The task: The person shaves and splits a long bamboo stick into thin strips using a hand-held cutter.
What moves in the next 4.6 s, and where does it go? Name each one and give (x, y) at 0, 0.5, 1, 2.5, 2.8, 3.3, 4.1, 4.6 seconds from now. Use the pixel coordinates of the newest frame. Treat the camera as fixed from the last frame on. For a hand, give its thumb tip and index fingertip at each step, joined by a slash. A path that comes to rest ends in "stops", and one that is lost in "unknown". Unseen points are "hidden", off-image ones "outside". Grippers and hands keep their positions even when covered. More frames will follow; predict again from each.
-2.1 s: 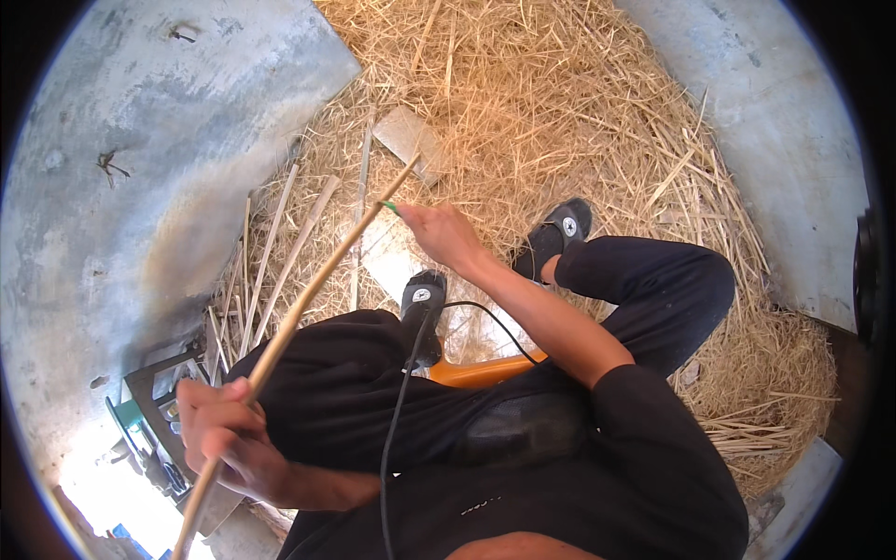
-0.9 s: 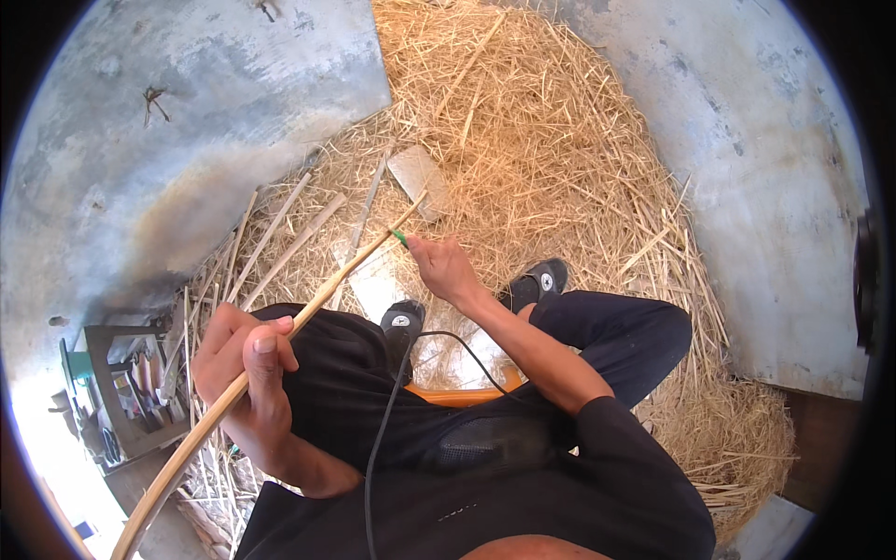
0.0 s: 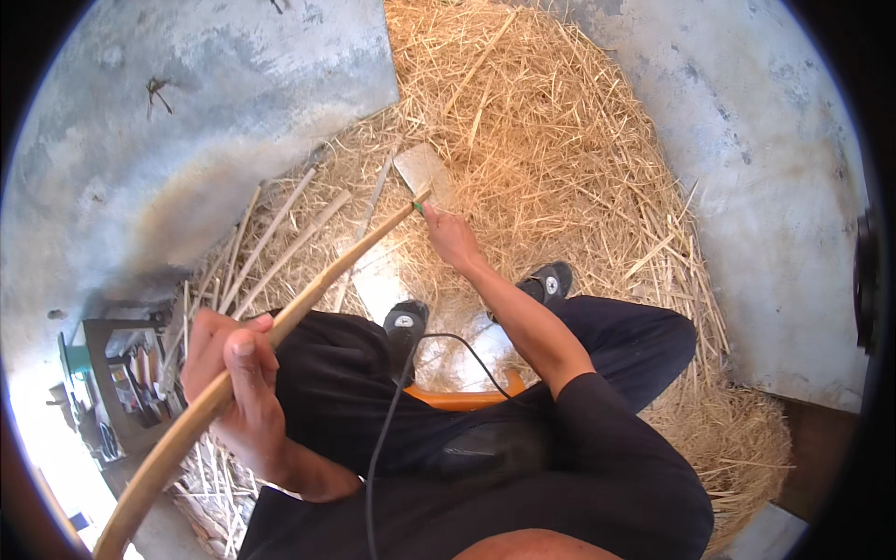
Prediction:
long pale bamboo strip: (302, 304) (309, 304) (308, 303) (313, 285) (305, 286) (283, 301) (295, 293) (283, 309)
green utility knife: (420, 209) (429, 211) (462, 225) (430, 200) (441, 209) (449, 224) (469, 239) (380, 253)
left hand: (240, 321)/(270, 346) (251, 331)/(275, 363) (246, 335)/(277, 357) (219, 323)/(260, 362) (214, 320)/(256, 357) (211, 296)/(248, 331) (207, 303)/(248, 344) (226, 297)/(258, 343)
right hand: (426, 207)/(437, 232) (436, 211)/(443, 227) (464, 230)/(466, 239) (440, 204)/(446, 223) (445, 210)/(453, 229) (453, 219)/(460, 236) (467, 238)/(474, 251) (392, 253)/(404, 287)

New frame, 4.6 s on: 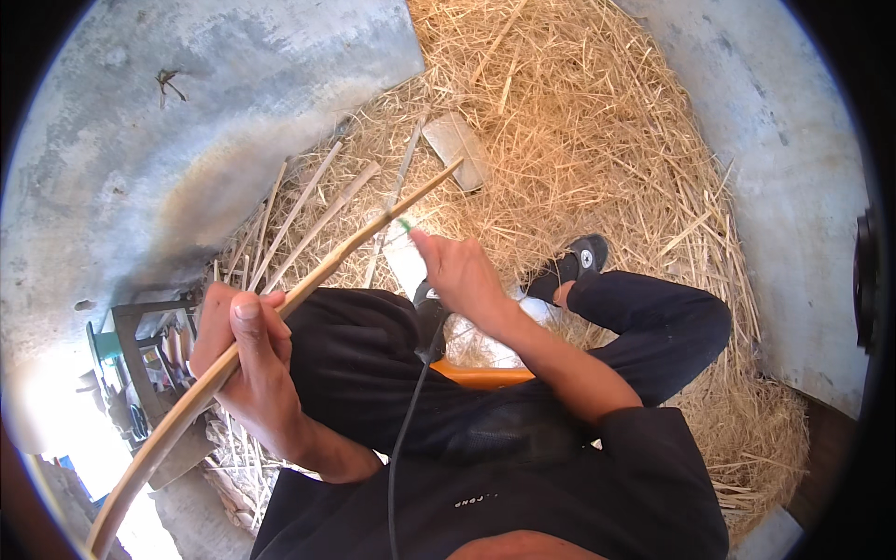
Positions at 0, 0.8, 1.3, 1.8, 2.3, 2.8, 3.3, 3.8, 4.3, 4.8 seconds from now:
long pale bamboo strip: (300, 293) (305, 293) (318, 293) (317, 291) (320, 296) (331, 281) (332, 286) (324, 287) stops
green utility knife: (407, 227) (427, 206) (466, 193) (415, 220) (415, 254) (436, 225) (427, 214) (434, 201) (421, 209) (432, 195)
left hand: (239, 284)/(275, 327) (259, 269)/(287, 295) (264, 282)/(292, 296) (262, 277)/(258, 282) (272, 279)/(258, 276) (267, 271)/(287, 295) (288, 293)/(306, 306) (279, 266)/(300, 308) (287, 263)/(302, 310) (279, 263)/(299, 308)
right hand: (419, 227)/(433, 261) (436, 221)/(444, 242) (466, 199)/(475, 219) (438, 237)/(447, 265) (432, 264)/(442, 277) (445, 238)/(455, 263) (440, 220)/(459, 248) (441, 205)/(468, 237) (437, 220)/(457, 251) (441, 206)/(457, 236)

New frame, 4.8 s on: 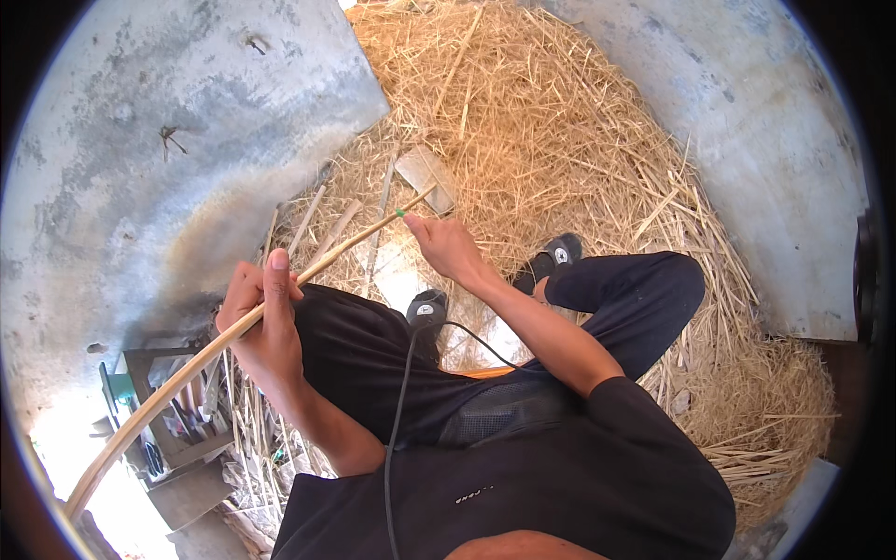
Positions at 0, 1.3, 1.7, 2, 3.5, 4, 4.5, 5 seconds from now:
long pale bamboo strip: (307, 274) (320, 259) (313, 258) (315, 260) (309, 266) (304, 263) (314, 262) (308, 266)
green utility knife: (402, 214) (429, 202) (408, 205) (402, 209) (408, 211) (405, 206) (447, 195) (419, 214)
left hand: (275, 252)/(291, 291) (253, 253)/(282, 292) (244, 251)/(274, 293) (246, 251)/(277, 292) (256, 259)/(278, 294) (243, 251)/(271, 292) (263, 258)/(280, 298) (267, 252)/(281, 289)
right hand: (410, 221)/(430, 248) (437, 208)/(451, 232) (421, 207)/(433, 230) (414, 214)/(422, 232) (421, 213)/(442, 246) (410, 220)/(427, 242) (454, 204)/(468, 235) (427, 206)/(450, 233)

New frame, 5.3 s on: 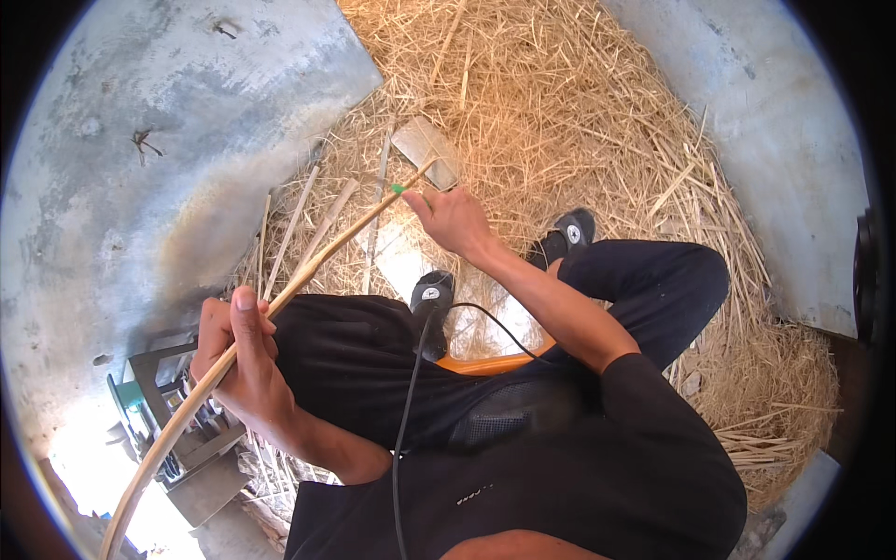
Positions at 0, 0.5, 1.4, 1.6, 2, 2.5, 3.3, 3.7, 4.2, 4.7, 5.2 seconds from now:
long pale bamboo strip: (290, 290) (297, 293) (288, 271) (297, 263) (293, 235) (301, 222) (323, 211) (258, 312) (244, 350) (236, 347) (233, 349)
green utility knife: (398, 189) (397, 170) (438, 178) (411, 165) (468, 186) (453, 180) (451, 181) (448, 181) (394, 223) (382, 238) (391, 231)
left hand: (240, 285)/(261, 321) (231, 283)/(259, 320) (224, 283)/(254, 320) (222, 289)/(254, 326) (218, 293)/(253, 325) (211, 290)/(244, 325) (200, 293)/(238, 314) (202, 294)/(258, 312) (211, 280)/(268, 306) (220, 274)/(273, 303) (222, 277)/(265, 303)
right hand: (416, 196)/(439, 215) (412, 182)/(434, 210) (444, 178)/(457, 202) (422, 173)/(431, 191) (470, 196)/(480, 210) (456, 179)/(467, 195) (458, 179)/(466, 196) (447, 188)/(457, 211) (403, 235)/(416, 253) (394, 254)/(404, 263) (395, 235)/(414, 250)

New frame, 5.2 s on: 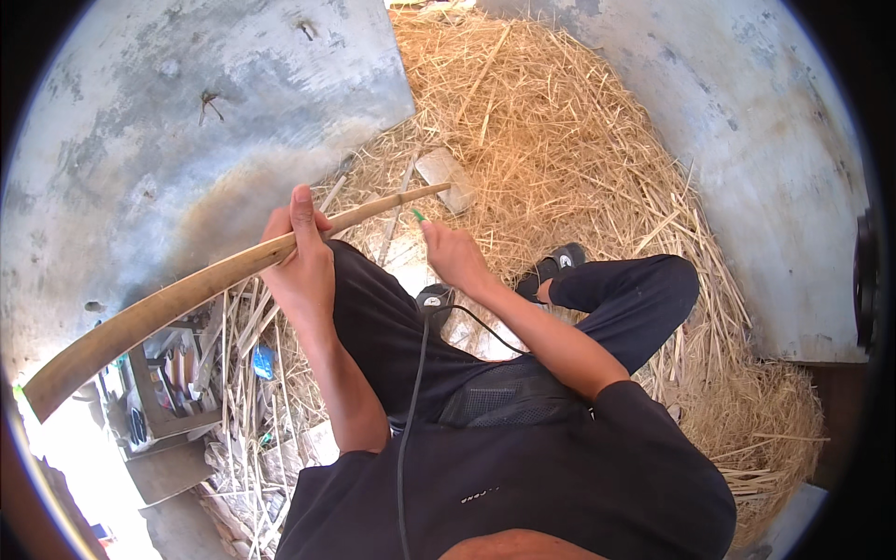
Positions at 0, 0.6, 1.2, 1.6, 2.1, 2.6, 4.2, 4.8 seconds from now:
long pale bamboo strip: (302, 238) (305, 236) (313, 240) (297, 225) (382, 191) stops
green utility knife: (420, 217) (401, 217) (441, 231) (463, 250) (478, 265) (486, 255) (432, 87) (458, 207)
flat brownish bamboo strip: (395, 217) (395, 217) (395, 217) (395, 217) (395, 217) (395, 217) (377, 135) (403, 182)
left hand: (303, 190)/(325, 227) (310, 197)/(325, 231) (324, 191)/(330, 229) (260, 188)/(280, 215) (334, 290)/(327, 292) (334, 317)/(333, 316) (294, 69)/(280, 34) (199, 197)/(271, 225)
right hand: (424, 219)/(435, 239) (411, 230)/(422, 244) (446, 235)/(456, 256) (470, 254)/(478, 271) (486, 267)/(492, 287) (493, 259)/(497, 281) (398, 153)/(412, 136) (478, 212)/(472, 244)

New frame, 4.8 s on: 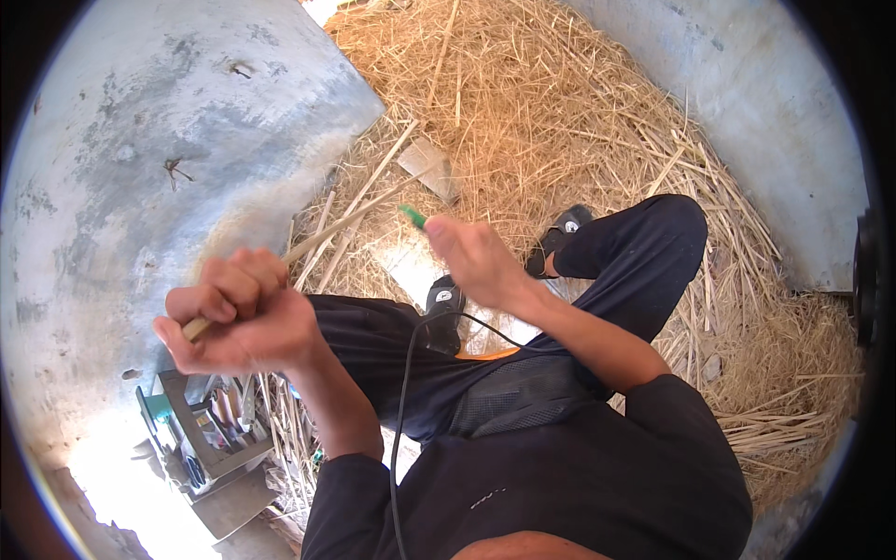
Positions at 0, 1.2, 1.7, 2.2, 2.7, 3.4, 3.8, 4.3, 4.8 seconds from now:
green utility knife: (417, 220) (389, 280) (441, 225) (392, 264) (380, 309) (397, 273) (398, 279) (434, 230) (400, 251)
flat brownish bamboo strip: (322, 237) (335, 270) (341, 283) (307, 266) (324, 274) (342, 266) (337, 264) (343, 272) (341, 271)
left hand: (148, 322)/(213, 323) (192, 392)/(259, 364) (215, 419)/(277, 356) (161, 385)/(225, 346) (192, 409)/(244, 351) (219, 396)/(275, 321) (203, 398)/(253, 329) (220, 414)/(267, 346) (205, 411)/(254, 341)
right hand: (435, 223)/(444, 252) (402, 285)/(422, 296) (438, 239)/(455, 261) (411, 280)/(410, 270) (399, 319)/(413, 313) (425, 294)/(443, 296) (424, 300)/(438, 297) (433, 254)/(447, 262) (427, 250)/(437, 254)

